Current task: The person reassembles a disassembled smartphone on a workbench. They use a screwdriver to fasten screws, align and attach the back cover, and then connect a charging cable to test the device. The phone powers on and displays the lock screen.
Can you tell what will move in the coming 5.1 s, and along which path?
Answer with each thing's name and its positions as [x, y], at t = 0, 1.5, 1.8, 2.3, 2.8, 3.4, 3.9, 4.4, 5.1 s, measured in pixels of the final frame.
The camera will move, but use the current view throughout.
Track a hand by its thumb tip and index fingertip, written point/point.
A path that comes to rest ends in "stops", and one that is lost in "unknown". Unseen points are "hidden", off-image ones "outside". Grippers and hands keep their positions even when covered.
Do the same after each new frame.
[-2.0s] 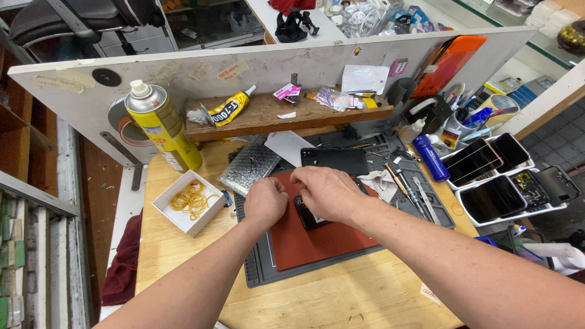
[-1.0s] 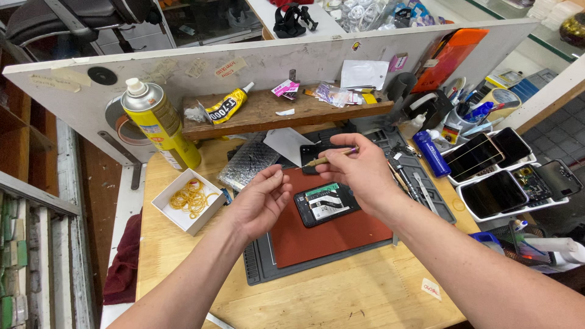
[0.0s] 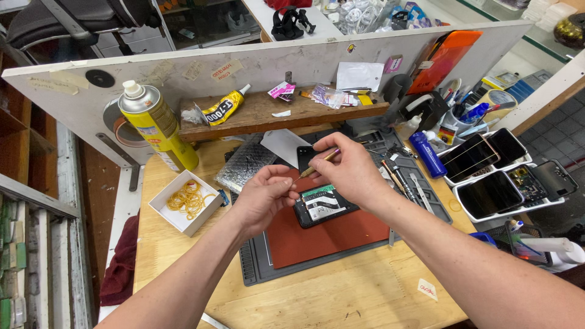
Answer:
left hand: [289, 179]/[289, 170] [278, 191]/[279, 187] [281, 188]/[279, 189] [282, 188]/[279, 183] [267, 181]/[269, 176] [277, 189]/[269, 181] [278, 196]/[270, 188] [281, 186]/[282, 180] [287, 183]/[288, 176]
right hand: [314, 162]/[315, 150] [297, 175]/[295, 169] [294, 177]/[301, 173] [298, 175]/[299, 171] [296, 176]/[303, 170] [296, 177]/[302, 163] [300, 177]/[300, 167] [319, 163]/[321, 148] [322, 168]/[323, 154]

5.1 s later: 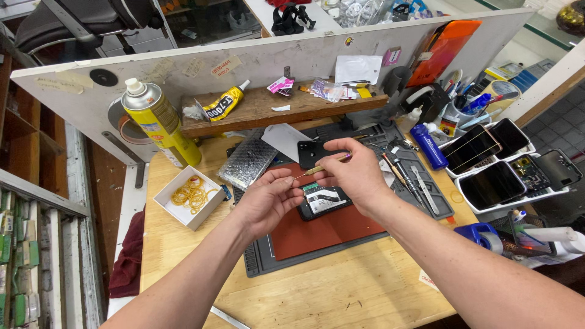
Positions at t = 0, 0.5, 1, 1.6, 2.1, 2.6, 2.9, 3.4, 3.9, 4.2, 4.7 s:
gold precision screwdriver: [324, 165] [317, 173] [314, 190] [311, 203] [310, 201] [308, 200] [307, 198] [307, 195] [307, 191] [308, 193] [312, 197]
left hand: [289, 177]/[290, 171] [289, 200]/[295, 178] [282, 223]/[301, 182] [284, 226]/[304, 201] [290, 231]/[299, 192] [305, 222]/[297, 177] [304, 216]/[298, 178] [301, 220]/[293, 174] stops
right hand: [323, 162]/[324, 148] [313, 176]/[308, 162] [315, 191]/[308, 175] [319, 204]/[307, 191] [311, 207]/[307, 191] [309, 209]/[311, 194] [303, 201]/[299, 192] [307, 203]/[312, 192] stops

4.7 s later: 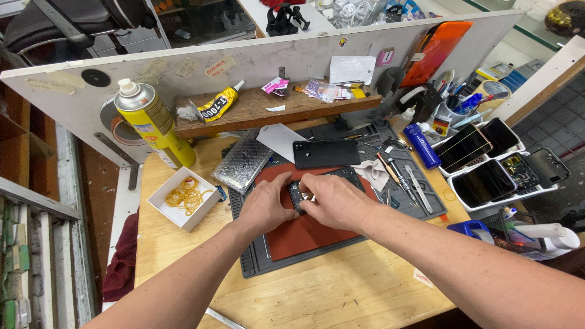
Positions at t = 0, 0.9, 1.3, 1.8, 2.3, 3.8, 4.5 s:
gold precision screwdriver: [308, 196] [301, 195] [352, 184] [357, 186] [366, 185] [357, 167] [331, 161]
left hand: [297, 218]/[288, 172] [300, 218]/[288, 175] [296, 217]/[293, 197] [299, 216]/[290, 209] [311, 149]/[312, 143] [295, 161]/[297, 155] [289, 168]/[290, 163]
right hand: [303, 205]/[309, 194] [303, 201]/[301, 189] [344, 182]/[348, 178] [350, 183]/[354, 180] [364, 179]/[367, 177] [357, 160]/[358, 157] [329, 155]/[332, 149]

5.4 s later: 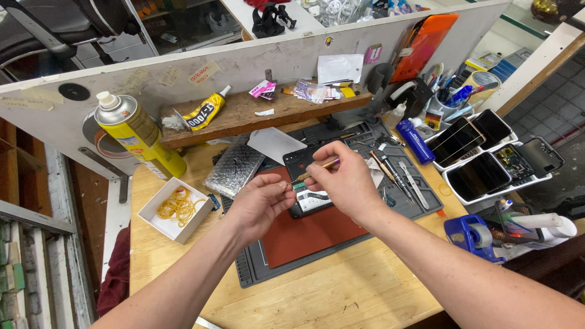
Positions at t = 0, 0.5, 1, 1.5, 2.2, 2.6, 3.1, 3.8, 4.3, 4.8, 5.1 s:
gold precision screwdriver: [317, 170] [318, 195] [312, 189] [309, 191] [299, 193] [292, 194] [295, 195] [298, 195] [312, 197] [333, 196] [344, 188]
left hand: [282, 183]/[279, 177] [285, 209]/[282, 205] [278, 220]/[299, 182] [277, 224]/[297, 185] [300, 216]/[283, 177] [297, 217]/[285, 177] [298, 216]/[284, 178] [297, 221]/[290, 188] [299, 230]/[291, 186] [313, 213]/[291, 188] [308, 164]/[304, 151]
right hand: [311, 166]/[315, 160] [311, 198]/[312, 190] [311, 195]/[307, 185] [309, 197]/[303, 187] [303, 206]/[304, 196] [297, 202]/[305, 194] [301, 200]/[302, 193] [300, 204]/[308, 195] [307, 201]/[307, 191] [329, 192]/[335, 193] [343, 183]/[345, 186]

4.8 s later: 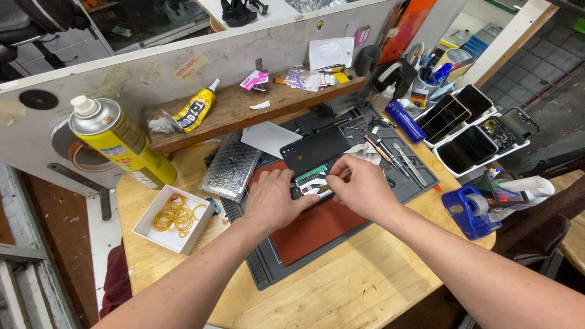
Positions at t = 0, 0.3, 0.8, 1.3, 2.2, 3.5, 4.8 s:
gold precision screwdriver: [334, 184] [343, 174] [329, 170] [327, 174] [338, 164] [330, 155] [340, 139]
left hand: [316, 203]/[289, 181] [302, 155]/[296, 143] [300, 149]/[292, 142] [297, 139]/[290, 142] [264, 190]/[261, 192] [256, 182]/[250, 172] [311, 162]/[320, 135]
right hand: [330, 181]/[335, 181] [341, 170]/[343, 172] [327, 165]/[327, 168] [325, 169]/[326, 172] [338, 159]/[338, 161] [330, 149]/[329, 145] [335, 137]/[336, 130]

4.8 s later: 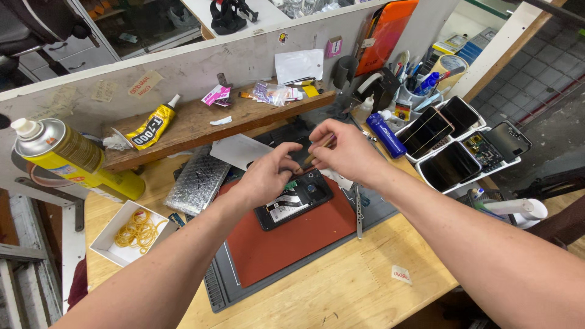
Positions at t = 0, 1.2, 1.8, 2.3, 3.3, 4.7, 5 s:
gold precision screwdriver: [316, 153] hidden hidden hidden [313, 161] [317, 172] [313, 173]
opened smartphone with exposed battery: [292, 200] [292, 200] [292, 200] [292, 200] [292, 200] [306, 193] [307, 191]
left hand: [289, 175]/[299, 147] [226, 195]/[224, 182] [248, 205]/[248, 203] [244, 202]/[244, 203] [270, 173]/[273, 166] [298, 187]/[304, 162] [290, 199]/[307, 164]
right hand: [311, 150]/[313, 143] [305, 163]/[297, 151] [301, 162]/[303, 155] [306, 161]/[298, 147] [313, 153]/[313, 144] [318, 171]/[313, 160] [318, 175]/[313, 164]

